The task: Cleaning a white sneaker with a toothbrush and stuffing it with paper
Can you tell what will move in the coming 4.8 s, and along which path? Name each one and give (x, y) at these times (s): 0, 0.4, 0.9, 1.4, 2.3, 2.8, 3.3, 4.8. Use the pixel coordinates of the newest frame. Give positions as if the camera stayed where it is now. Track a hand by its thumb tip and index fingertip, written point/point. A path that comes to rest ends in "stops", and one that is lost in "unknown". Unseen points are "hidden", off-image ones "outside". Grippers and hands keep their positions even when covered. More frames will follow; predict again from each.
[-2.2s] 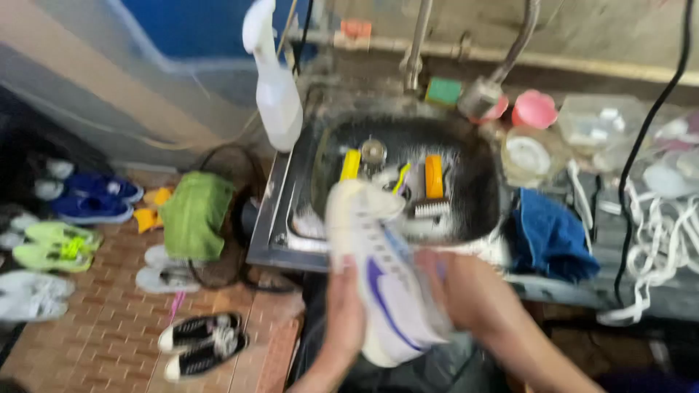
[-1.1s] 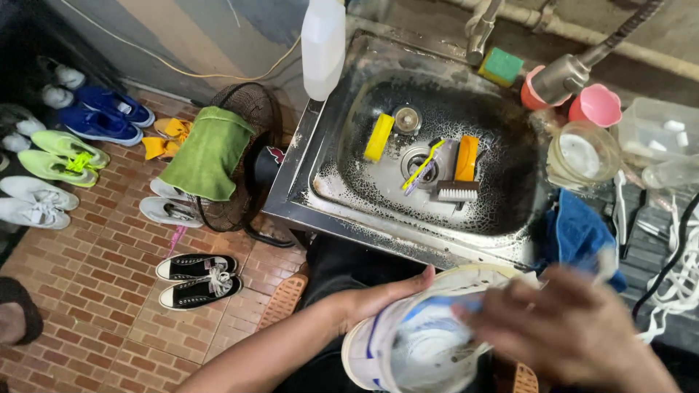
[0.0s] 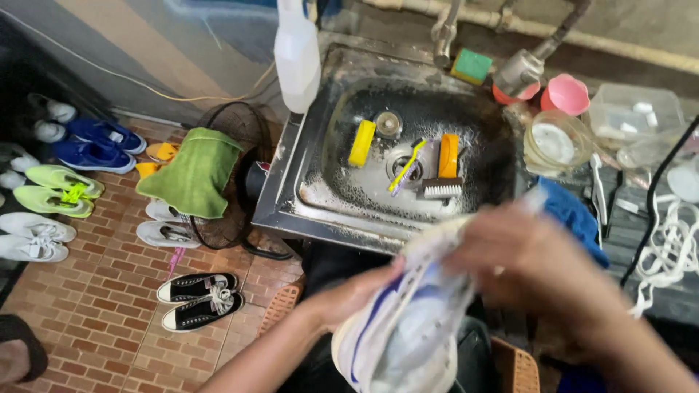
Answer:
white high-top sneaker with blue stripe: (406, 314) (390, 213) (381, 173) (358, 140) (385, 195) (356, 240) (373, 278) (414, 312)
blue long-handled brush: (481, 235) (431, 260) (415, 243) (398, 250) (455, 181) (461, 157) (442, 202) (448, 257)
left hand: (401, 263)/(431, 290) (366, 199)/(381, 195) (344, 160)/(361, 151) (337, 166)/(344, 141) (352, 181)/(372, 172) (325, 208)/(367, 214) (359, 232)/(398, 251) (415, 266)/(432, 291)
right hand: (480, 262)/(448, 273) (449, 256)/(451, 266) (432, 253)/(430, 242) (412, 260)/(417, 271) (447, 218)/(452, 183) (496, 186)/(485, 166) (454, 198)/(462, 203) (539, 286)/(484, 242)

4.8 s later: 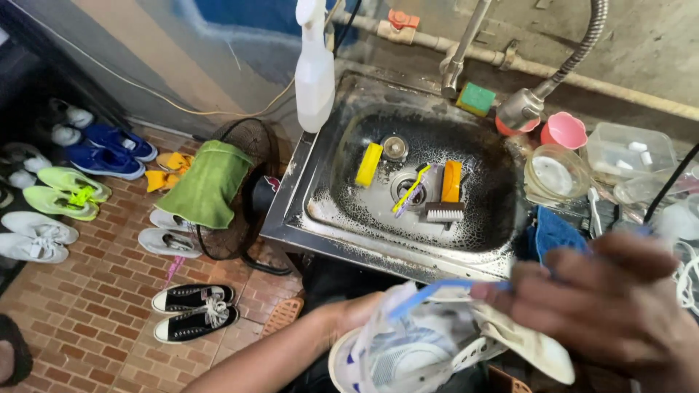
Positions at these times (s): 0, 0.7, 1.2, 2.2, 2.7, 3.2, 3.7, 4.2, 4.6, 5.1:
white high-top sneaker with blue stripe: (421, 338) (405, 207) (384, 174) (342, 159) (362, 178) (363, 195) (386, 230) (422, 279) (431, 277) (434, 248)
blue long-handled brush: (464, 286) (431, 289) (431, 279) (391, 256) (426, 247) (443, 257) (469, 232) (484, 188) (529, 202) (496, 220)
left hand: (424, 292)/(439, 318) (377, 201)/(389, 199) (355, 200)/(364, 170) (344, 196)/(326, 155) (359, 178)/(353, 172) (355, 190)/(361, 176) (378, 202)/(392, 224) (425, 253)/(432, 250) (350, 334)/(362, 220) (383, 261)/(392, 218)
right hand: (552, 321)/(499, 274) (445, 301)/(454, 290) (429, 282)/(439, 292) (411, 267)/(418, 289) (450, 256)/(447, 245) (467, 264)/(469, 260) (467, 258)/(471, 244) (479, 242)/(473, 257) (513, 244)/(490, 234) (517, 237)/(525, 232)

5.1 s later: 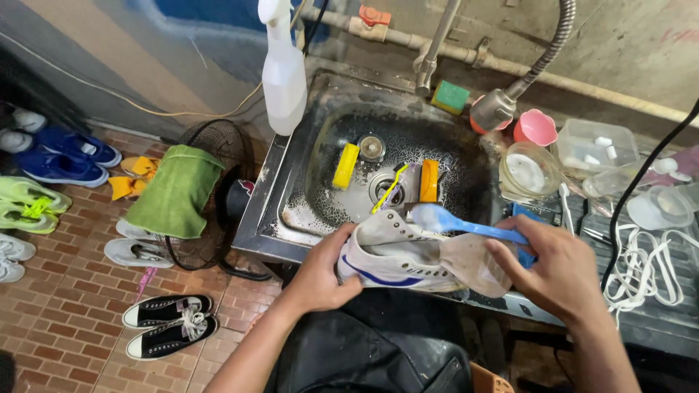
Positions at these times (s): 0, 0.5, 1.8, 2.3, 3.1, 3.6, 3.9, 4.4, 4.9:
white high-top sneaker with blue stripe: (410, 260) (409, 259) (396, 261) (398, 271) (387, 264) (391, 266) (372, 263) (366, 272) (390, 277)
blue long-handled brush: (470, 227) (409, 219) (395, 219) (387, 235) (397, 244) (396, 250) (397, 246) (379, 248) (427, 285)
left hand: (358, 276)/(366, 231) (385, 285)/(374, 218) (378, 283)/(374, 221) (380, 293)/(376, 232) (378, 291)/(376, 227) (378, 296)/(377, 226) (385, 298)/(390, 232) (375, 294)/(376, 249) (383, 299)/(378, 244)
right hand: (490, 245)/(499, 237) (427, 215)/(425, 220) (407, 220)/(400, 223) (397, 231)/(406, 242) (403, 243)/(416, 249) (402, 247)/(413, 253) (371, 279)/(384, 269) (372, 283)/(374, 270) (424, 288)/(435, 287)

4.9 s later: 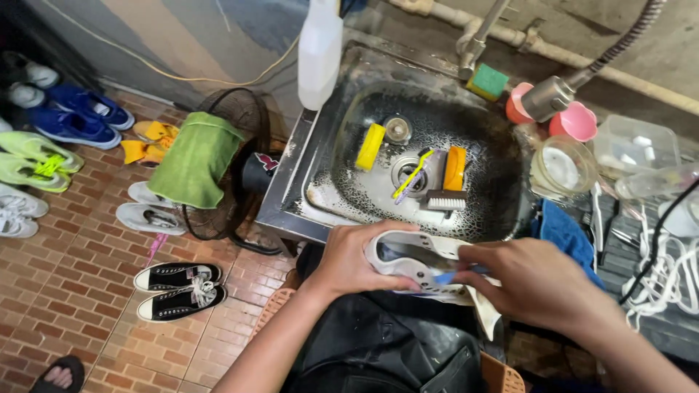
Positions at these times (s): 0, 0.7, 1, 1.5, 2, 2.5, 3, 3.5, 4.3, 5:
white high-top sneaker with blue stripe: (426, 265) (441, 262) (436, 260) (438, 262) (426, 264) (411, 266) (395, 261) (416, 276) (433, 266) (430, 313)
blue long-handled brush: (459, 275) (441, 290) (442, 289) (463, 240) (440, 263) (465, 228) (437, 246) (427, 237) (470, 271) (486, 296)
left hand: (417, 287)/(415, 230) (429, 298)/(422, 230) (426, 297)/(421, 230) (419, 285)/(423, 234) (419, 302)/(423, 228) (418, 295)/(418, 224) (410, 293)/(411, 240) (409, 289)/(405, 239) (401, 323)/(399, 221) (393, 289)/(419, 296)
right hand: (456, 278)/(466, 278) (448, 293)/(455, 306) (445, 290)/(449, 300) (493, 264)/(480, 246) (443, 275)/(440, 263) (435, 253)/(412, 239) (407, 271)/(426, 258) (432, 240)/(423, 247) (488, 288)/(484, 274) (503, 298)/(502, 290)

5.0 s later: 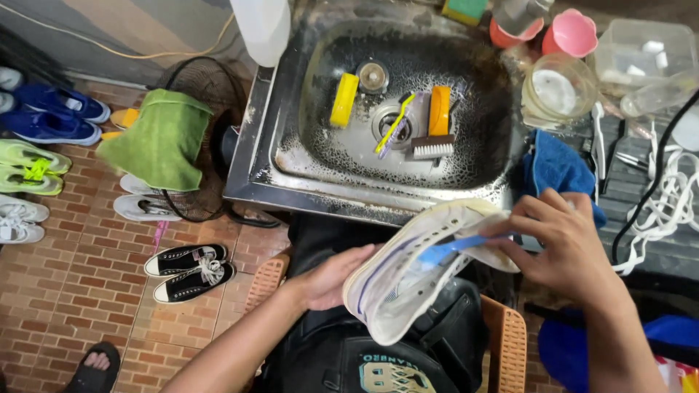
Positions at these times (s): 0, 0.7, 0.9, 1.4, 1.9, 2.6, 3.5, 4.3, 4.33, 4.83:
white high-top sneaker with blue stripe: (415, 267) (408, 280) (406, 280) (411, 265) (387, 210) (380, 190) (376, 242) (388, 247) (388, 246) (397, 190)
blue long-handled brush: (470, 242) (455, 247) (446, 257) (421, 283) (447, 193) hidden (446, 173) (452, 187) (437, 208) (471, 159)
left hand: (373, 248)/(404, 252) (361, 267)/(393, 287) (370, 261)/(401, 277) (364, 247)/(394, 253) (334, 212)/(363, 201) (348, 227)/(346, 201) (323, 235)/(367, 245) (337, 240)/(379, 242) (339, 240)/(378, 239) (344, 195)/(376, 184)
right hand: (488, 243)/(487, 234) (473, 243)/(473, 240) (433, 284)/(429, 283) (466, 274)/(443, 270) (487, 206)/(476, 191) (399, 222)/(415, 218) (467, 159)/(465, 175) (479, 173)/(468, 197) (458, 199)/(449, 219) (481, 176)/(467, 184)

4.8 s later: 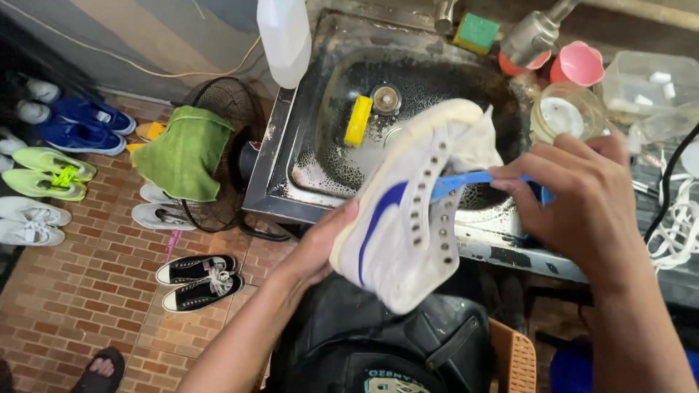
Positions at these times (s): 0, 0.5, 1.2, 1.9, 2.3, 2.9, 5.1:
white high-top sneaker with blue stripe: (410, 205) (421, 191) (364, 179) (375, 149) (415, 131) (392, 160) (431, 199)
blue long-handled brush: (481, 178) (479, 171) (494, 156) (474, 176) stops
blue cloth: (541, 202) (541, 202) (541, 202) (635, 198) (443, 250) (416, 234) hidden
left hand: (360, 207)/(390, 199) (368, 189)/(396, 185) (319, 198)/(342, 182) (326, 184)/(349, 153) (354, 192)/(372, 152) (342, 216)/(349, 176) (377, 215)/(396, 169)
right hand: (490, 195)/(477, 202) (487, 174)/(465, 183) (511, 194)/(500, 154) (667, 198)/(661, 191) (507, 254)/(512, 222) (421, 242)/(414, 210) unknown

